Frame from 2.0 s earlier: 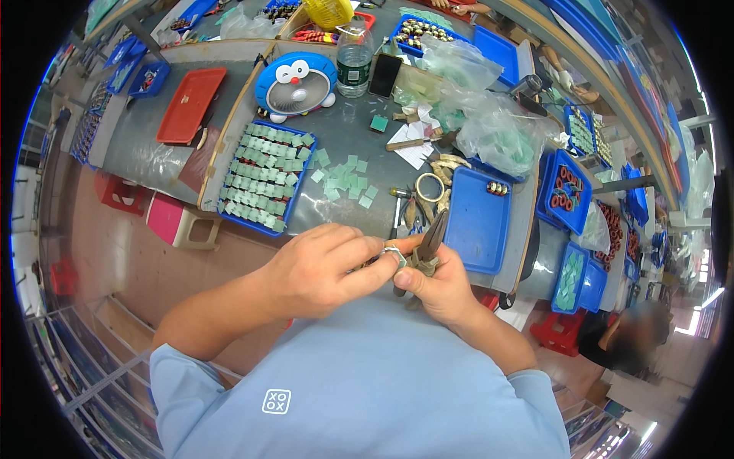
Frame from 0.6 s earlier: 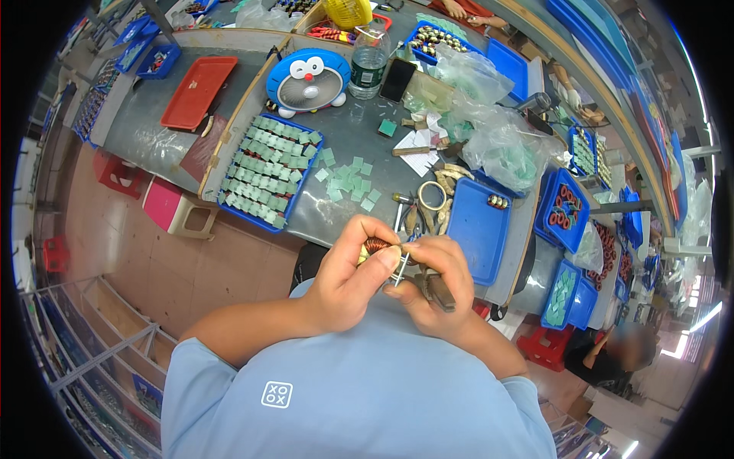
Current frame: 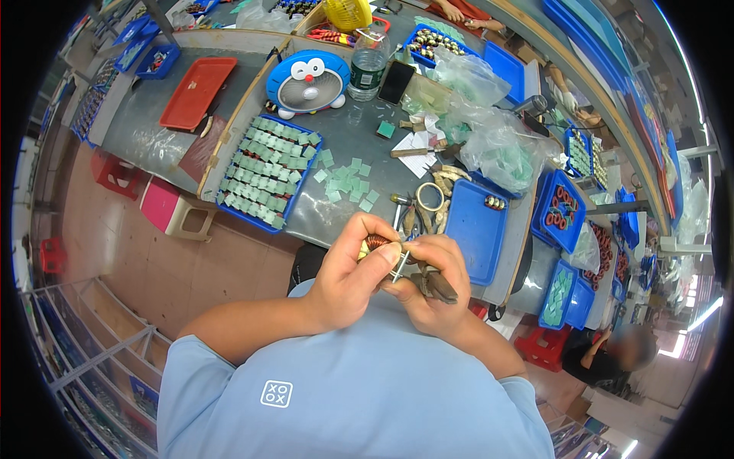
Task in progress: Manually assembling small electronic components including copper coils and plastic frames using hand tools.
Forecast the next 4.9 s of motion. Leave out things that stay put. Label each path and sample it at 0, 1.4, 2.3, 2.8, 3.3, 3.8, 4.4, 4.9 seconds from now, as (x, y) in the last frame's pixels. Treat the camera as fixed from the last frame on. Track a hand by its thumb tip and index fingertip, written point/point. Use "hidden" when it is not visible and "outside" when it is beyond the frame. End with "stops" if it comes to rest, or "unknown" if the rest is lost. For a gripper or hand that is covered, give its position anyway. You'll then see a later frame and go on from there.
copper coil with green base plate: (382, 252) (325, 217) (321, 208) (316, 202) (326, 199) (335, 207) (327, 199) (331, 180)
pliers with tape-wrapped handles: (431, 283) (357, 260) (374, 220) (368, 217) (360, 222) (366, 231) (365, 236) (402, 198)
left hand: (390, 252)/(393, 243) (332, 217)/(340, 212) (321, 218)/(320, 195) (315, 212)/(315, 193) (311, 166)/(331, 188) (326, 188)/(344, 210) (332, 195)/(338, 210) (333, 204)/(336, 160)
right hand: (383, 287)/(412, 245) (329, 255)/(343, 207) (330, 235)/(345, 192) (319, 228)/(337, 192) (326, 225)/(343, 175) (329, 232)/(349, 188) (330, 232)/(345, 181) (366, 212)/(379, 169)

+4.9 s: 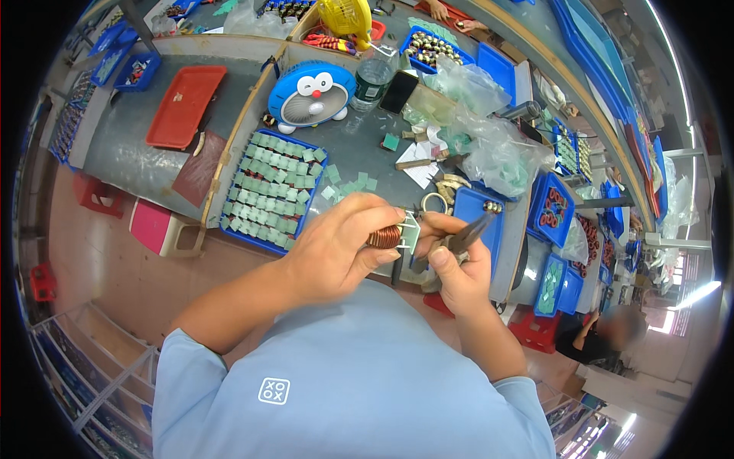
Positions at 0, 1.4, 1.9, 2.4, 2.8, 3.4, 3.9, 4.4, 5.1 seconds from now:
copper coil with green base plate: (392, 236) (362, 191) (363, 207) (358, 222) (359, 220) (380, 244) (385, 245) (383, 249) (398, 264)
pliers with tape-wrapped handles: (453, 246) (389, 272) (388, 271) (385, 281) (385, 278) (429, 248) (434, 246) (431, 253) (440, 282)
left hand: (396, 259)/(396, 216) (380, 213)/(358, 164) (389, 222)/(364, 181) (375, 226)/(365, 194) (371, 229)/(370, 195) (388, 246)/(390, 230) (383, 238)/(386, 229) (381, 242)/(380, 231) (406, 266)/(404, 254)
right hand: (422, 260)/(427, 215) (403, 269)/(354, 254) (395, 274)/(349, 261) (392, 281)/(351, 274) (395, 282)/(355, 276) (400, 272)/(403, 222) (398, 274)/(403, 237) (390, 281)/(403, 240) (397, 292)/(416, 254)

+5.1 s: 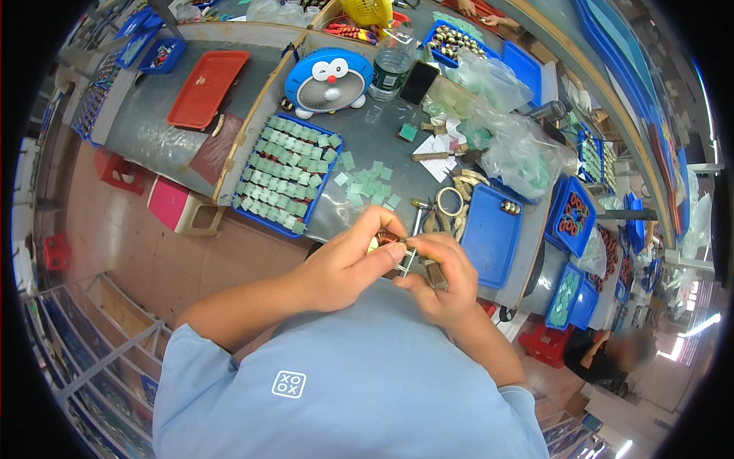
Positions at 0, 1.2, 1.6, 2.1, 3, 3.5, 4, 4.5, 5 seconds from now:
copper coil with green base plate: (391, 249) (398, 249) (403, 241) (380, 206) (377, 226) (372, 231) (392, 227) (381, 206) (362, 202)
pliers with tape-wrapped handles: (435, 273) (427, 283) (431, 265) (403, 265) (404, 277) (398, 282) (410, 283) (402, 267) (409, 229)
left hand: (398, 251)/(399, 239) (404, 247)/(404, 248) (388, 225)/(400, 223) (359, 192)/(383, 187) (355, 216)/(381, 201) (341, 218)/(387, 204) (380, 229)/(399, 229) (374, 204)/(386, 209) (360, 195)/(359, 212)
right hand: (389, 280)/(411, 240) (399, 275)/(423, 241) (400, 264)/(420, 231) (406, 281)/(384, 256) (391, 296)/(395, 258) (387, 298)/(392, 270) (391, 298)/(391, 304) (378, 289)/(377, 294) (368, 234)/(391, 186)

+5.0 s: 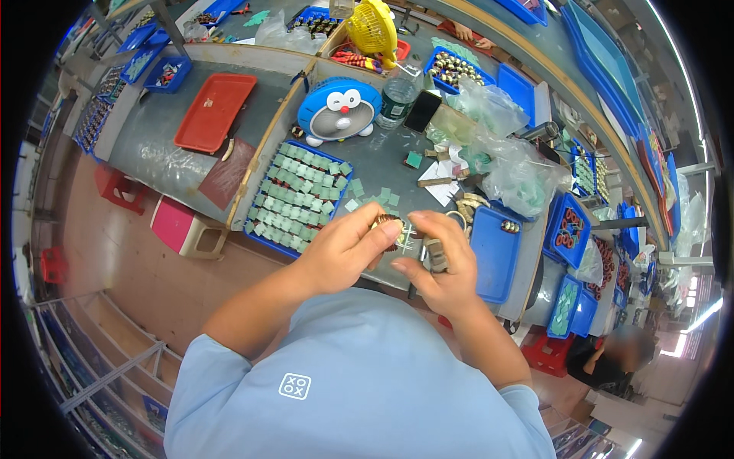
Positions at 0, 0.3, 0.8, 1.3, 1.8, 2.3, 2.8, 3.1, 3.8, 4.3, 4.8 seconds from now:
copper coil with green base plate: (392, 231) (385, 237) (375, 226) (370, 210) (391, 216) (421, 245) (426, 253) (420, 258) (412, 248) (412, 244) (401, 224)
pliers with tape-wrapped handles: (435, 254) (421, 266) (416, 248) (422, 217) (421, 248) (443, 271) (445, 277) (439, 280) (432, 276) (433, 273) (423, 246)
left hand: (392, 225)/(388, 240) (386, 231)/(380, 243) (375, 213)/(377, 230) (357, 193)/(372, 212) (377, 210)/(394, 218) (419, 247)/(422, 240) (435, 268)/(430, 237) (424, 277)/(424, 239) (417, 253)/(411, 251) (418, 245)/(414, 250) (404, 225)/(398, 229)
right hand: (397, 260)/(419, 217) (381, 261)/(402, 223) (372, 248)/(393, 214) (385, 230)/(404, 200) (411, 267)/(417, 233) (427, 289)/(435, 264) (429, 292)/(433, 282) (423, 293)/(427, 287) (419, 291)/(426, 280) (418, 300)/(419, 287) (415, 265)/(427, 249)

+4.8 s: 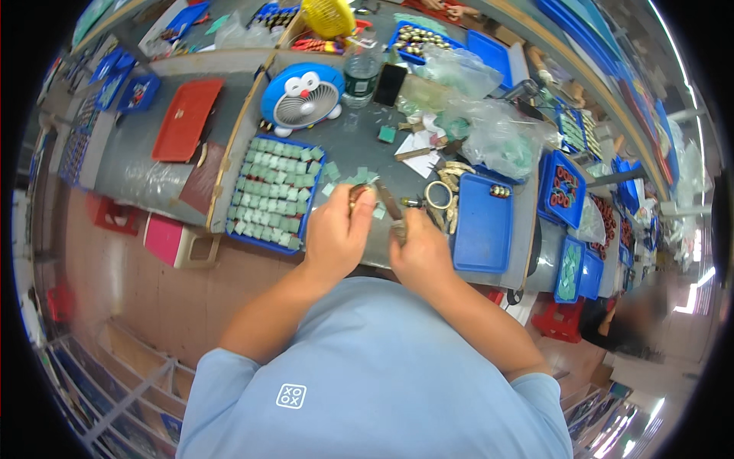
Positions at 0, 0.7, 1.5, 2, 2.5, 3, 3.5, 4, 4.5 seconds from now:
copper coil with green base plate: (364, 196) (354, 198) (376, 217) (367, 220) (371, 222) (374, 205) (368, 189) (370, 192) (363, 174)
pliers with tape-wrapped handles: (396, 218) (391, 234) (405, 248) (398, 251) (406, 258) (406, 241) (403, 218) (404, 224) (407, 202)
left hand: (365, 196)/(363, 203) (363, 219)/(356, 181) (383, 229)/(374, 211) (374, 228)/(368, 215) (377, 225)/(374, 221) (377, 206)/(375, 205) (374, 192)/(369, 193) (377, 194)/(373, 197) (352, 169)/(368, 179)
right hand: (391, 239)/(400, 220) (378, 253)/(382, 227) (390, 261)/(394, 250) (387, 265)/(392, 249) (396, 285)/(395, 273) (394, 266)/(396, 255) (395, 234)/(401, 218) (394, 252)/(399, 237) (399, 216)/(413, 194)

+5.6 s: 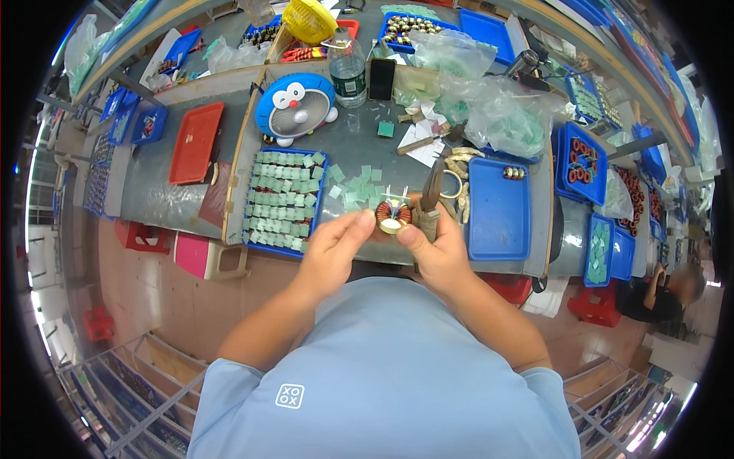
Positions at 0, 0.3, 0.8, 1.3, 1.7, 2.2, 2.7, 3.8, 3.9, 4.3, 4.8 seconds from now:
copper coil with green base plate: (392, 215) (394, 218) (403, 232) (395, 235) (373, 220) (339, 199) (311, 175) (320, 162) (318, 163) (334, 163) (400, 195)
pliers with tape-wrapped handles: (429, 205) (426, 206) (438, 231) (435, 247) (414, 241) (378, 183) (361, 167) (362, 165) (362, 163) (403, 143) (440, 226)
left hand: (365, 218)/(381, 212) (390, 236)/(382, 212) (399, 246)/(393, 224) (397, 248)/(386, 212) (381, 232)/(362, 196) (323, 237)/(328, 166) (305, 193)/(306, 146) (325, 178)/(320, 137) (325, 180)/(316, 135) (330, 171)/(335, 143) (397, 203)/(397, 171)
right hand: (401, 228)/(398, 206) (409, 224)/(396, 213) (403, 246)/(416, 210) (378, 240)/(408, 208) (359, 231)/(392, 194) (329, 231)/(341, 191) (318, 195)/(328, 181) (320, 183)/(336, 168) (322, 184)/(335, 169) (368, 166)/(379, 151) (428, 227)/(428, 229)

